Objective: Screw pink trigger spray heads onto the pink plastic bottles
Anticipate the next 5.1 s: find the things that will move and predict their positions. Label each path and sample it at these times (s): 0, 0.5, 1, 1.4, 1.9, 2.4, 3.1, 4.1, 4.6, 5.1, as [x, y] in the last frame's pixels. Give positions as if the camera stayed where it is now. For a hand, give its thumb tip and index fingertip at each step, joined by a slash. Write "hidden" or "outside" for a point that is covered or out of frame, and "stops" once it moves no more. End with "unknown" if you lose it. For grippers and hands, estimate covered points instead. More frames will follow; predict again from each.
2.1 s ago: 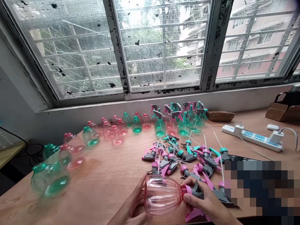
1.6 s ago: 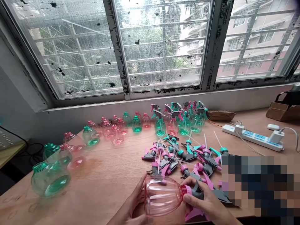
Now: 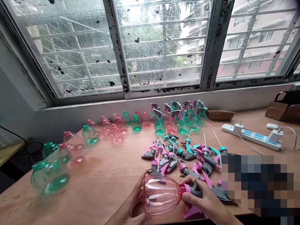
left hand: [149, 214]/[144, 174] [150, 220]/[144, 172] [149, 213]/[146, 173] [150, 215]/[146, 175] [149, 214]/[144, 174] [149, 214]/[145, 173] [150, 222]/[145, 174] outside/[146, 174] [150, 220]/[145, 174] [150, 219]/[146, 175]

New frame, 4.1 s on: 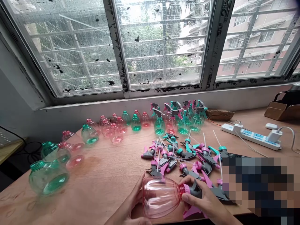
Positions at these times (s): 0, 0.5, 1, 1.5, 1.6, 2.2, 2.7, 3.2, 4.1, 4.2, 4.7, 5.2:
left hand: outside/[145, 174] [150, 220]/[145, 174] [150, 219]/[146, 174] [150, 219]/[144, 173] [150, 220]/[147, 176] [150, 216]/[146, 174] [149, 215]/[145, 173] [149, 211]/[144, 172] [150, 220]/[147, 175] [149, 215]/[144, 173] stops

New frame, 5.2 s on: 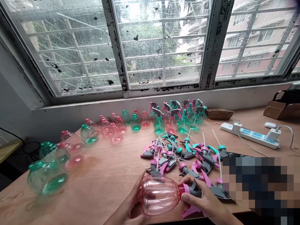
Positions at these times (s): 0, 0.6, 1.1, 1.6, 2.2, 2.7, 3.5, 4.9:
left hand: [149, 214]/[143, 172] [149, 218]/[143, 171] [148, 213]/[144, 172] [148, 215]/[144, 172] outside/[145, 174] [149, 220]/[147, 176] [148, 218]/[145, 175] [148, 222]/[145, 175]

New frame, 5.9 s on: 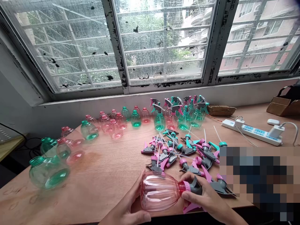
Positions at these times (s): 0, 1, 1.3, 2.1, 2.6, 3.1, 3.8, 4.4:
left hand: [148, 216]/[146, 172] [148, 214]/[146, 171] [148, 209]/[143, 169] [148, 213]/[148, 173] [147, 212]/[146, 172] [149, 212]/[143, 168] [149, 212]/[146, 170] [148, 208]/[149, 172]

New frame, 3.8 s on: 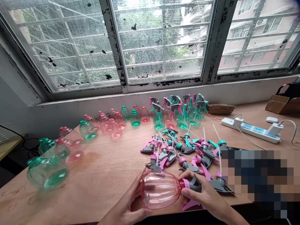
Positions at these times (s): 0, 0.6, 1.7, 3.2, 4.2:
pink plastic bottle: [161, 189] [161, 189] [161, 192] [158, 203] hidden
pink and grey trigger spray head: [193, 186] [193, 187] [193, 190] [197, 215] hidden
left hand: [148, 211]/[145, 170] [147, 208]/[148, 171] [147, 213]/[145, 170] outside/[152, 183] [177, 150]/[182, 143]
right hand: [181, 189]/[180, 182] [181, 190]/[179, 183] [181, 195]/[182, 185] outside/[181, 208] unknown

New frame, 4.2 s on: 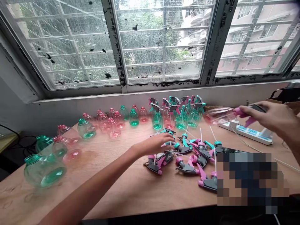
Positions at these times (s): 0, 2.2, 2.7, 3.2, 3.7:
pink plastic bottle: [113, 129] [117, 132] [119, 155] [121, 173] [122, 175]
left hand: [175, 150]/[179, 143] [120, 131]/[116, 126] [123, 155]/[115, 143] [125, 175]/[113, 160] [125, 178]/[116, 161]

